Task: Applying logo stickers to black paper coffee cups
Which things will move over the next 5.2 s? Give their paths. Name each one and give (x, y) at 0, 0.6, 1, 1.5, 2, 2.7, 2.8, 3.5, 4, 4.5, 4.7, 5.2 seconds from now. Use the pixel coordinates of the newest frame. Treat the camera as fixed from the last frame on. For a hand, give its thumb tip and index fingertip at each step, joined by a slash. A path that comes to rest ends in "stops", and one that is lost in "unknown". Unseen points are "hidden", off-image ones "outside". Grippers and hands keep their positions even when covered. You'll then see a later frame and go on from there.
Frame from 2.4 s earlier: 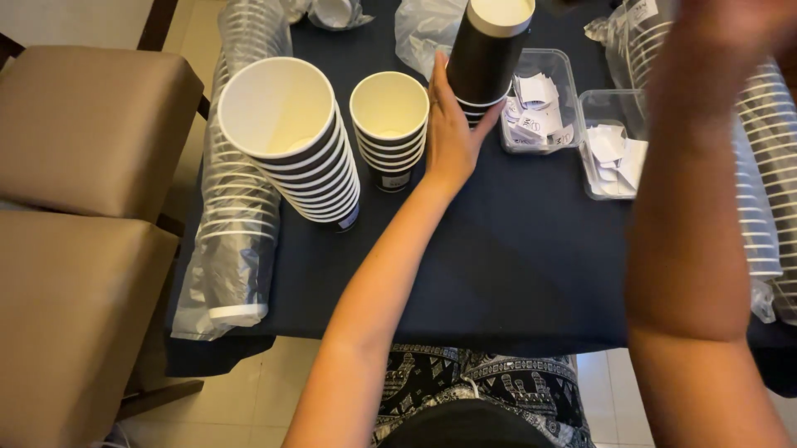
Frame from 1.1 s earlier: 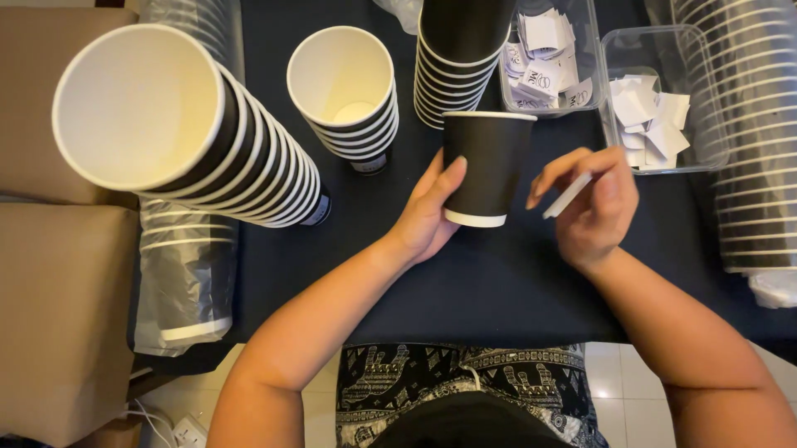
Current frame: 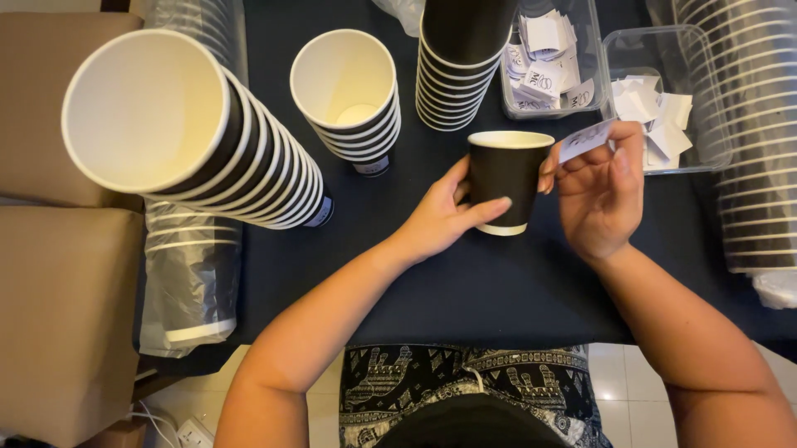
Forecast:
black paper cup: (507, 182) (493, 189) (496, 194) (496, 195) (501, 194) (493, 192) (496, 192) (501, 186) outside (340, 73) stops
white MC logo sticker: (585, 141) (540, 194) (516, 199) (509, 194) (513, 194) (501, 202) (502, 210) (504, 209) (421, 74) hidden hidden hidden
left hand: (509, 204)/(489, 147) (483, 180)/(474, 142) (480, 183)/(483, 149) (508, 217)/(488, 148) (502, 199)/(493, 146) (475, 180)/(465, 139) (481, 183)/(464, 135) (469, 178)/(470, 127) (451, 160)/(482, 145) (462, 163)/(488, 160) stops
right hand: (626, 157)/(602, 136) (556, 172)/(548, 187) (521, 173)/(531, 191) (515, 172)/(528, 192) (514, 172)/(553, 183) (492, 194)/(539, 214) (496, 190)/(539, 215) (546, 188)/(557, 124) (467, 72)/outside (549, 4)/outside (529, 87)/(536, 76) (539, 92)/(549, 74)

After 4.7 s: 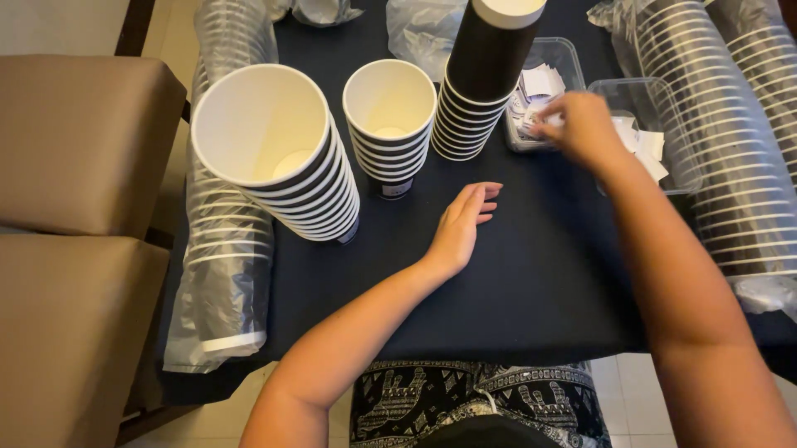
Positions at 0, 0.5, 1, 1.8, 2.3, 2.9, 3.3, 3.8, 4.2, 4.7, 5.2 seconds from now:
white MC logo sticker: hidden hidden hidden (552, 130) (500, 186) (490, 188) (486, 189) (488, 188) stops
left hand: (479, 188)/(499, 187) (479, 192)/(499, 191) (480, 191)/(501, 193) (487, 188)/(502, 181) (501, 194)/(501, 175) (503, 200)/(499, 182) (505, 199)/(496, 183) stops
right hand: (530, 126)/(536, 117) (539, 130)/(548, 115) (538, 122)/(555, 111) (548, 125)/(568, 126) (502, 209)/(504, 201) (512, 199)/(512, 200) stops

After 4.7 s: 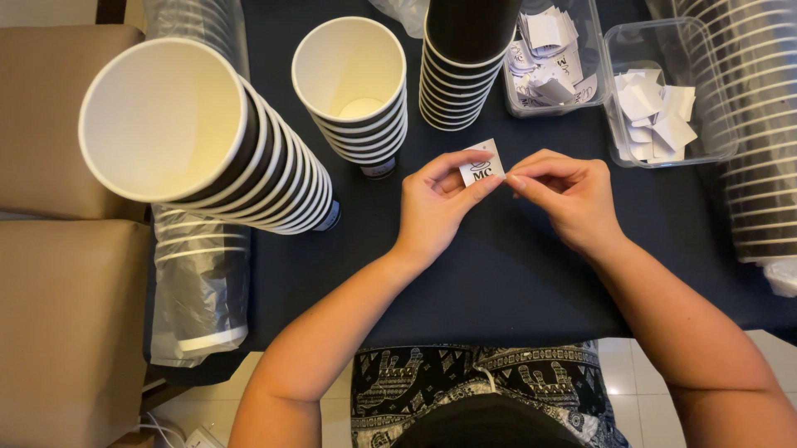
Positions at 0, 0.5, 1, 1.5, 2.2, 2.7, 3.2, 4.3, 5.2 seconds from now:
white MC logo sticker: (482, 164) (482, 165) (482, 165) (483, 166) (482, 165) (509, 171) (503, 171) (484, 180) (481, 175)
left hand: (502, 181)/(488, 153) (500, 180)/(489, 153) (501, 181)/(490, 153) (501, 181)/(490, 152) (503, 181)/(491, 153) (510, 187)/(503, 172) (500, 178)/(496, 165) (498, 183)/(505, 173) (501, 190)/(495, 164)

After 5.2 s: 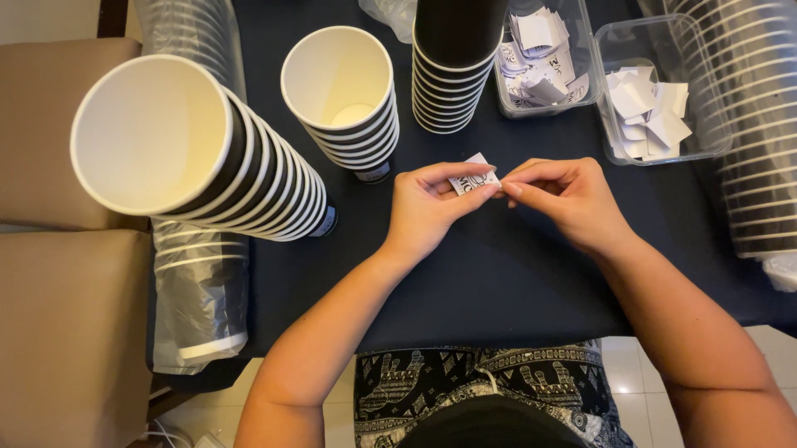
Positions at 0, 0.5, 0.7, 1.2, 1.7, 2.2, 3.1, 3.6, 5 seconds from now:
black paper cup: (460, 29) (460, 29) (460, 29) (460, 29) (460, 29) (460, 29) hidden hidden (499, 187)
white MC logo sticker: (474, 177) (476, 175) (475, 175) (486, 182) (486, 173) (508, 192) hidden hidden (578, 192)
white sticker backing paper: hidden hidden hidden hidden (561, 127) (643, 73) stops
left hand: (494, 191)/(488, 165) (495, 190)/(488, 163) (496, 189)/(487, 163) (505, 198)/(494, 177) (460, 164)/(463, 161) (477, 175)/(481, 176) (476, 177)/(475, 147) (502, 212)/(499, 148) (510, 210)/(496, 154)
right hand: (505, 191)/(500, 187) (505, 190)/(500, 186) (505, 190)/(501, 185) (504, 199)/(503, 192) (599, 125)/(602, 133) (570, 132)/(536, 159) unknown

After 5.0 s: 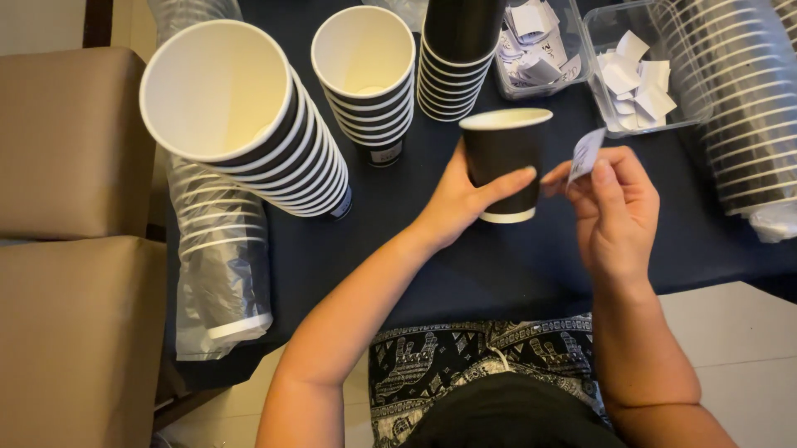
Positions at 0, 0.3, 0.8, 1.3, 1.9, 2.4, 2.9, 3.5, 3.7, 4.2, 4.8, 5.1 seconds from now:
black paper cup: (506, 163) (521, 157) (520, 159) (512, 158) (510, 159) (521, 178) (525, 168) (339, 22) (332, 19) (343, 15) (351, 67) (351, 67)
white MC logo sticker: (585, 156) (628, 121) (602, 157) (538, 167) (530, 167) (530, 186) (530, 186) (341, 50) (297, 34) (307, 53) hidden hidden
left hand: (523, 177)/(503, 130) (494, 152)/(495, 123) (511, 154)/(494, 125) (489, 155)/(493, 124) (523, 179)/(491, 128) (510, 181)/(499, 139) (504, 182)/(484, 127) (470, 171)/(493, 166) (479, 169)/(498, 170) (477, 163)/(493, 174) (480, 155)/(509, 152) (480, 154)/(507, 151)
right hand: (598, 163)/(585, 168) (567, 189)/(609, 147) (599, 179)/(599, 164) (555, 165)/(553, 182) (539, 165)/(542, 183) (522, 179)/(562, 209) (542, 165)/(568, 172) (326, 77)/outside (340, 67)/outside (350, 33)/(375, 24) (535, 44)/(544, 24) (540, 81)/(548, 81)

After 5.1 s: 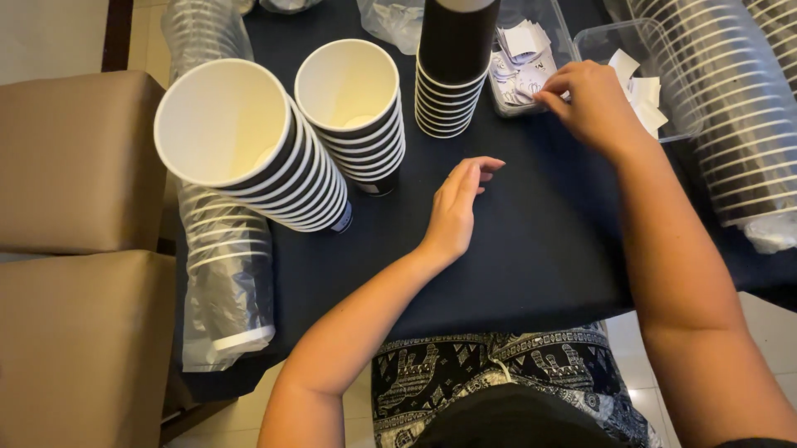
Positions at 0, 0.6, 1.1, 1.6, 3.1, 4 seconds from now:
white MC logo sticker: (536, 90) (532, 94) (487, 154) (509, 185) (482, 170) (484, 171)
left hand: (473, 169)/(500, 166) (481, 168)/(496, 165) (483, 165)/(489, 144) (496, 194)/(503, 192) (496, 182)/(492, 159) (497, 187)/(493, 165)
right hand: (533, 98)/(541, 98) (546, 100)/(547, 98) (502, 173)/(513, 156) (505, 170)/(508, 158) (504, 185)/(503, 179) (505, 186)/(503, 182)

